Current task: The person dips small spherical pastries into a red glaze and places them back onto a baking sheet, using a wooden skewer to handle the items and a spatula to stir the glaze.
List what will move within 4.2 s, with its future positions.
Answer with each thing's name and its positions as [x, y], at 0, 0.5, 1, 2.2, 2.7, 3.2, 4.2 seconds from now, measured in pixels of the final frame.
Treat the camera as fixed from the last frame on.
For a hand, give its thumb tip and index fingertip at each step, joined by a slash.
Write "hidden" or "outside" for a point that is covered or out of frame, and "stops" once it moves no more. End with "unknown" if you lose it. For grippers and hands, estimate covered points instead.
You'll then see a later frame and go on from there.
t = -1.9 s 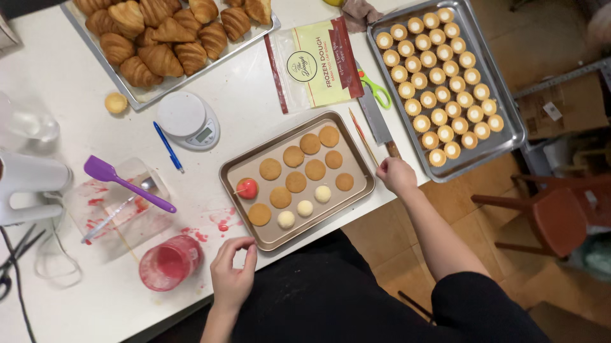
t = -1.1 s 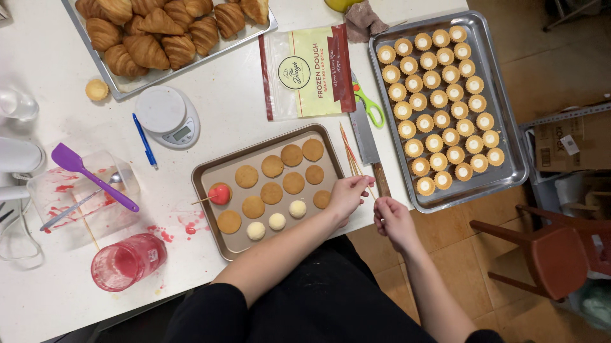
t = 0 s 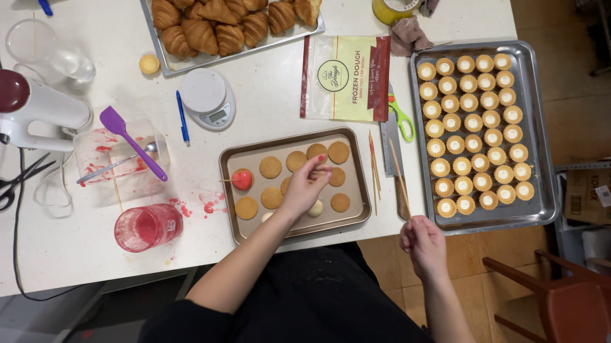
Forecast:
plain wooden skewer: [400, 179] [342, 164] [239, 167] [70, 255] [145, 208] [211, 233] [211, 221]
left hand: [330, 175]/[326, 155] [269, 211]/[274, 207] [116, 225]/[100, 228] [98, 246]/[103, 232] [95, 246]/[97, 235] [180, 269]/[189, 260] [254, 251]/[262, 242]
right hand: [417, 218]/[411, 229] [362, 196]/[356, 203] [301, 198]/[298, 206] [193, 247]/[194, 242] [273, 202]/[273, 203] [282, 236]/[278, 233] [276, 230]/[274, 229]

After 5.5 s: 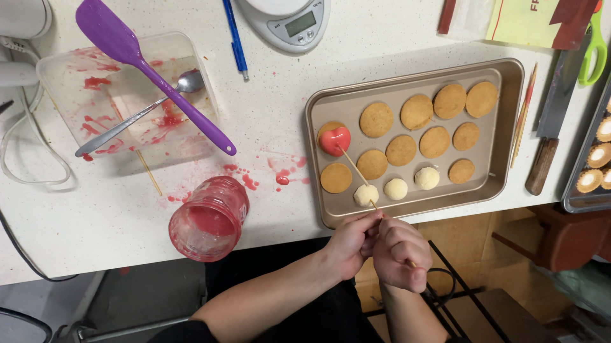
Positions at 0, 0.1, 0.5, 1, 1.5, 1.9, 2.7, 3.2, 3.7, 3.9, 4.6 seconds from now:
purple silicone spatula: [153, 76] [153, 76] [153, 76] [241, 109] outside [179, 326] outside [155, 329] [190, 304] [181, 308] [206, 333]
jar of red glaze: [209, 221] [209, 221] [209, 221] [209, 221] [209, 221] [224, 231] [222, 229] [216, 234] [220, 229] stops
plain wooden skewer: [384, 218] [382, 218] [385, 253] [365, 309] outside stops
left hand: [377, 211]/[382, 222] [376, 211]/[380, 221] [369, 219]/[380, 230] [240, 277]/[245, 277] [218, 251]/[211, 228] [233, 259]/[191, 224] [233, 255]/[199, 218] [230, 259]/[199, 222] [231, 254]/[198, 219] stops
right hand: [420, 268]/[402, 257] [416, 269]/[401, 257] [424, 291]/[395, 256] [282, 140]/[301, 131] [334, 315]/[340, 315] [211, 291]/[208, 279] [187, 298]/[188, 290] [191, 296]/[185, 284] [214, 265]/[219, 258] [211, 265]/[213, 257] [271, 264]/[272, 255]

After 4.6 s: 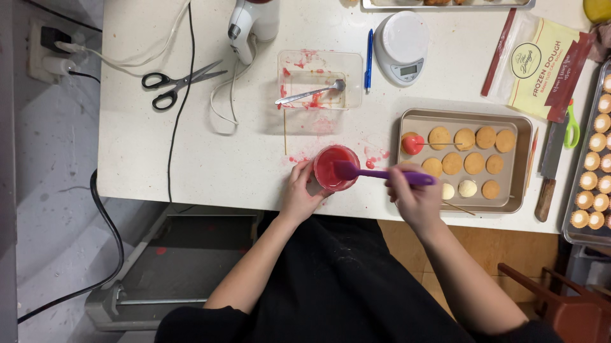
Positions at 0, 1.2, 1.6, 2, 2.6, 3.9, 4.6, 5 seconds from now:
purple silicone spatula: [380, 174] [429, 192] [408, 184] [394, 188] [439, 200] [462, 191] [353, 77] [354, 57]
jar of red glaze: [336, 168] [348, 170] [352, 169] [349, 169] [347, 169] [348, 169] [340, 174] [341, 172]
left hand: [334, 192]/[315, 160] [354, 195]/[327, 145] [359, 200]/[330, 140] [361, 189]/[326, 139] [355, 189]/[325, 140] [352, 193]/[327, 142] [343, 197]/[318, 143] [348, 190]/[316, 142]
right hand: [394, 171]/[389, 172] [452, 191]/[446, 189] [435, 199]/[426, 194] [421, 195]/[411, 190] [460, 208]/[452, 203] [528, 189]/[492, 195] [361, 26]/[361, 52] [412, 48]/[413, 38]

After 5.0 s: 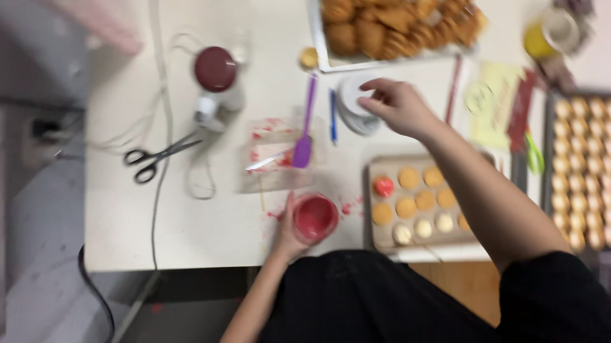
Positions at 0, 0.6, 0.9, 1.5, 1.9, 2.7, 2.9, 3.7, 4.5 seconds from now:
jar of red glaze: [315, 217] [322, 211] [325, 215] stops
plain wooden skewer: [427, 248] [429, 247] [437, 247] [345, 222] [358, 224] [342, 223] [344, 216] [357, 224] [356, 214]
small round pastry ball: [402, 233] [402, 233] [384, 220] [353, 219] [332, 217] [330, 219] [330, 215] [331, 217] [339, 217]
left hand: [328, 232]/[292, 189] [326, 230]/[297, 183] [332, 234]/[297, 186] [316, 254]/[282, 203] [306, 244]/[283, 209] [287, 231]/[281, 217] [286, 232]/[281, 217] [286, 233]/[282, 219] [342, 219]/[348, 212]
right hand: [363, 102]/[365, 93] [424, 244]/[423, 239] [454, 247]/[440, 248] [339, 224]/[340, 220] [365, 222]/[363, 221] [338, 222]/[338, 219] [343, 217]/[343, 213] [361, 221]/[361, 219] [382, 230]/[384, 210]

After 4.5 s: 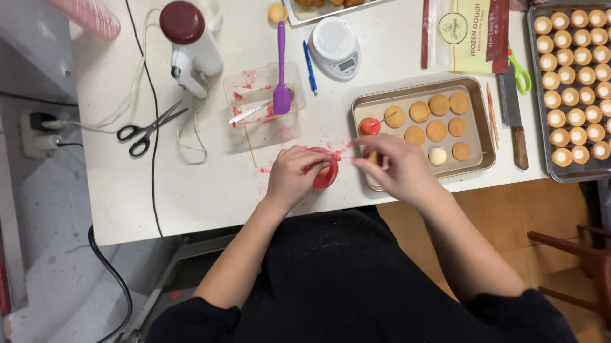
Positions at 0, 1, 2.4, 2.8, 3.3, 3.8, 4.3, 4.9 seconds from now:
plain wooden skewer: [334, 158] [314, 166] [298, 177] [296, 173] [300, 167] [294, 168] [298, 169] [304, 173]
red-stained wooden skewer: [491, 111] [491, 111] [491, 111] [491, 111] [491, 111] [491, 111] [478, 118] [488, 118]
small round pastry ball: [323, 169] [326, 164] [306, 171] [304, 172] [308, 163] [307, 168] [306, 171] [315, 165]
left hand: [323, 166]/[327, 158] [319, 163]/[317, 158] [304, 170]/[300, 165] [303, 169]/[299, 169] [307, 160]/[302, 162] [299, 169]/[297, 167] [301, 170]/[300, 167] [307, 175]/[305, 172]
right hand: [356, 164]/[357, 146] [468, 159]/[466, 157] [437, 150]/[432, 147] [437, 152]/[433, 150] [438, 153]/[435, 150] [485, 146]/[483, 144] [470, 152]/[475, 155] [493, 145]/[496, 148]

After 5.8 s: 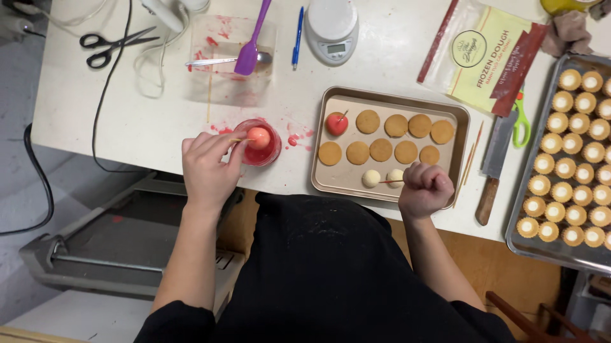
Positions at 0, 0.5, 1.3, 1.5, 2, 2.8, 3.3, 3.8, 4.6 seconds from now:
plain wooden skewer: [239, 140] [241, 143] [240, 146] [241, 147] [240, 146] [240, 142] [238, 145] [214, 151] [194, 147]
red-stained wooden skewer: [396, 181] [389, 182] [385, 185] [385, 184] [385, 187] [402, 173] [403, 173] [339, 150] [278, 163]
small round pastry ball: [258, 138] [258, 143] [257, 145] [257, 146] [258, 147] [255, 145] [252, 149] [230, 146] [204, 139]
small round pastry ball: [371, 178] [371, 178] [371, 178] [371, 178] [371, 178] [378, 176] [357, 170] [288, 150] [250, 148]
left hand: [246, 142]/[243, 136] [245, 145]/[242, 139] [245, 147]/[243, 141] [245, 147]/[243, 142] [246, 147]/[245, 142] [247, 143]/[246, 141] [244, 147]/[243, 145] [222, 153]/[220, 147] [204, 151]/[203, 144]
right hand: [443, 176]/[429, 186] [417, 186]/[407, 194] [411, 188]/[402, 196] [409, 187]/[401, 196] [402, 189]/[395, 198] [407, 166]/[402, 170] [440, 171]/[423, 173] [364, 153]/[352, 156] [262, 164]/[262, 167]

